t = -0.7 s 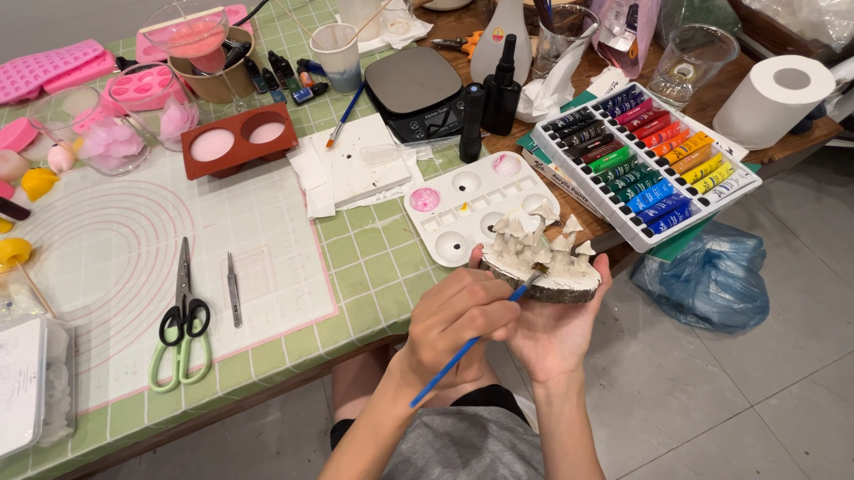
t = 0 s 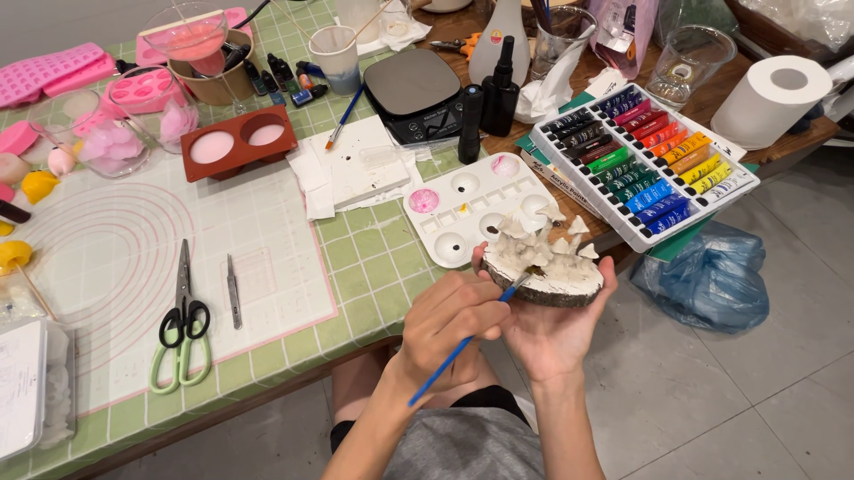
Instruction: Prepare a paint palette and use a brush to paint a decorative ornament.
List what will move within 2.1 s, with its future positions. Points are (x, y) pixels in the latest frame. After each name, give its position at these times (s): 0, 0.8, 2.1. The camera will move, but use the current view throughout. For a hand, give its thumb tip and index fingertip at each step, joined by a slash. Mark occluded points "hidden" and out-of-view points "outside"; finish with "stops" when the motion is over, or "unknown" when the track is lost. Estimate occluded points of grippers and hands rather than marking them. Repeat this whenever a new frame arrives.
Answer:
blue-handled paintbrush: (471, 337) (450, 343) (493, 383)
white mushroom ornament on a wood slice: (542, 264) (562, 271) (565, 284)
left hand: (509, 320)/(499, 307) (498, 327)/(492, 319) (527, 354)/(514, 332)
right hand: (615, 263)/(533, 221) (629, 290)/(575, 214) (580, 331)/(581, 235)

